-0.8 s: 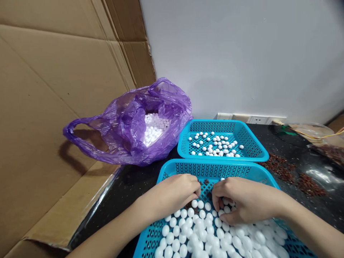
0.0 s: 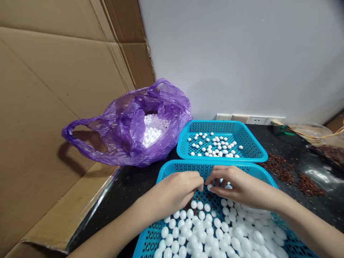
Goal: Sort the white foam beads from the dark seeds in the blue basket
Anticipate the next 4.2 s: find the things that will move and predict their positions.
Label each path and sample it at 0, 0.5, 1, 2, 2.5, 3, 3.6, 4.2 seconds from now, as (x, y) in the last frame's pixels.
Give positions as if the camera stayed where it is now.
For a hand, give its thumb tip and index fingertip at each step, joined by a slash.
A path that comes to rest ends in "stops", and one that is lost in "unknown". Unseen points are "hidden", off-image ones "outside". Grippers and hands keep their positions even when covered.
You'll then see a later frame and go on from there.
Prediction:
white foam bead: (210, 187) (210, 177) (212, 171) (212, 177) (213, 180) (213, 183) (217, 152) hidden
left hand: (193, 189)/(200, 195) (200, 187)/(209, 193) (197, 189)/(211, 200) (196, 191)/(199, 202) (200, 193)/(198, 204) (204, 192)/(198, 200) (206, 185)/(199, 189) (206, 188)/(201, 188)
right hand: (213, 189)/(207, 191) (211, 178)/(208, 180) (216, 174)/(210, 172) (217, 178)/(212, 177) (216, 182)/(211, 182) (216, 185)/(210, 184) (219, 155)/(220, 150) (217, 165)/(215, 167)

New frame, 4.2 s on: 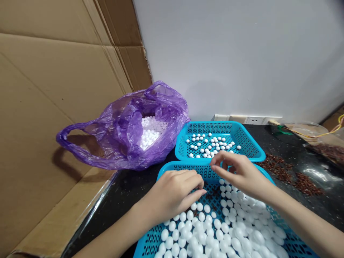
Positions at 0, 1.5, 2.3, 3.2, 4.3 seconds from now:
white foam bead: hidden (213, 193) (211, 195) (205, 180) (208, 178)
left hand: (204, 192)/(199, 192) (184, 188)/(189, 192) (183, 194)/(190, 196) (197, 193)/(199, 197) (198, 189)/(192, 202)
right hand: (214, 167)/(213, 169) (218, 192)/(212, 195) (215, 198)/(209, 199) (209, 183)/(203, 184) (213, 179)/(199, 176)

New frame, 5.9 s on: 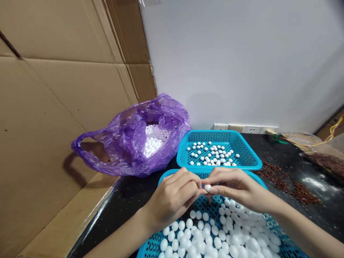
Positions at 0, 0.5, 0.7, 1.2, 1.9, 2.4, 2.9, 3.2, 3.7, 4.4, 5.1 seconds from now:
white foam bead: (207, 188) (207, 185) (207, 182) (217, 156) hidden hidden hidden hidden hidden hidden hidden
white foam bead: hidden hidden hidden hidden hidden hidden hidden hidden (217, 224) (212, 218) (211, 188)
left hand: (201, 189)/(192, 203) (201, 190)/(192, 201) (202, 190)/(196, 198) (202, 191)/(194, 202) (194, 198)/(194, 200) (187, 196)/(190, 200) (188, 194)/(189, 201) (188, 196)/(188, 200) (188, 192)/(194, 199) (193, 194)/(200, 197) (199, 191)/(203, 188)
right hand: (211, 193)/(199, 185) (211, 189)/(198, 183) (210, 185)/(199, 180) (218, 156)/(214, 155) (214, 206)/(207, 207) (217, 222)/(203, 228) (218, 221)/(205, 225) (218, 225)/(205, 231) (219, 233)/(213, 235) (218, 227)/(206, 218) (213, 195)/(210, 190)

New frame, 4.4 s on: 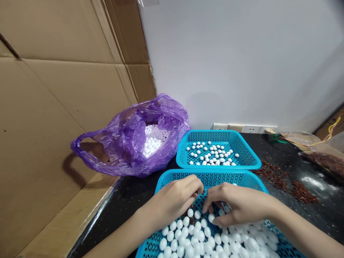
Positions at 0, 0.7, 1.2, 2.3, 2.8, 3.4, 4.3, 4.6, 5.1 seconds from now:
white foam bead: (211, 218) (211, 188) (209, 184) (207, 179) (206, 179) (206, 180) (206, 185) (206, 186) (207, 188)
left hand: (192, 194)/(199, 196) (199, 191)/(202, 188) (196, 189)/(204, 193) (199, 194)/(208, 193) (201, 189)/(204, 190) (202, 189)/(204, 189) (202, 192)/(199, 192) (202, 194)/(201, 193) (202, 195)/(202, 194)
right hand: (218, 226)/(205, 217) (212, 194)/(209, 190) (212, 186)/(207, 189) (211, 183)/(204, 182) (211, 182)/(204, 179) (211, 183)/(204, 179) (211, 189)/(205, 186) (211, 189)/(205, 188) (211, 192)/(206, 190)

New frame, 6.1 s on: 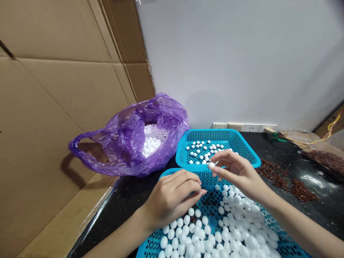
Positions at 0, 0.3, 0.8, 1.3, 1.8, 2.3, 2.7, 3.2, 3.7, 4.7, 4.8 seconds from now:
white foam bead: (217, 188) (217, 188) (217, 188) hidden hidden hidden (213, 194) (208, 190) (210, 190) (212, 195) (212, 195)
left hand: (201, 191)/(199, 195) (202, 193)/(200, 198) (200, 200)/(195, 201) (184, 189)/(184, 194) (187, 193)/(185, 196) (188, 193)/(188, 195) (189, 193)/(189, 197) (194, 192)/(196, 195) (194, 195)/(196, 197) (196, 205)/(195, 211) (196, 201)/(197, 206)
right hand: (214, 168)/(213, 162) (224, 148)/(227, 151) (212, 176)/(212, 173) (230, 200)/(218, 205) (227, 200)/(216, 203) (226, 197)/(214, 200) (220, 197)/(214, 200) (211, 192)/(208, 191) (213, 194)/(208, 193) (214, 200)/(210, 200) (214, 199)/(210, 200)

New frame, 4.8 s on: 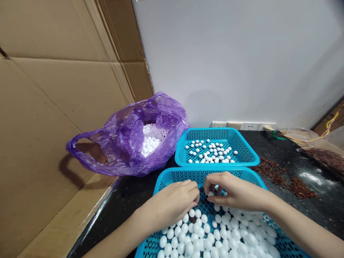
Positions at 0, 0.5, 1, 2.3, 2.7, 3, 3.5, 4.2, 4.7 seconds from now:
white foam bead: (211, 194) (210, 193) (208, 185) (206, 194) (207, 195) (207, 196) (206, 187) (206, 186) (205, 189)
left hand: (195, 200)/(196, 205) (195, 201)/(195, 205) (196, 190)/(205, 189) (197, 193)/(204, 195) (198, 196)/(205, 202) (200, 198)/(206, 203) (196, 192)/(204, 193) (194, 193)/(200, 194) (194, 191)/(189, 205)
right hand: (213, 198)/(209, 199) (212, 197)/(208, 198) (208, 188)/(206, 189) (209, 203)/(214, 195) (209, 206)/(215, 198) (209, 206)/(214, 199) (208, 194)/(208, 187) (210, 192)/(206, 188) (210, 195)/(205, 192)

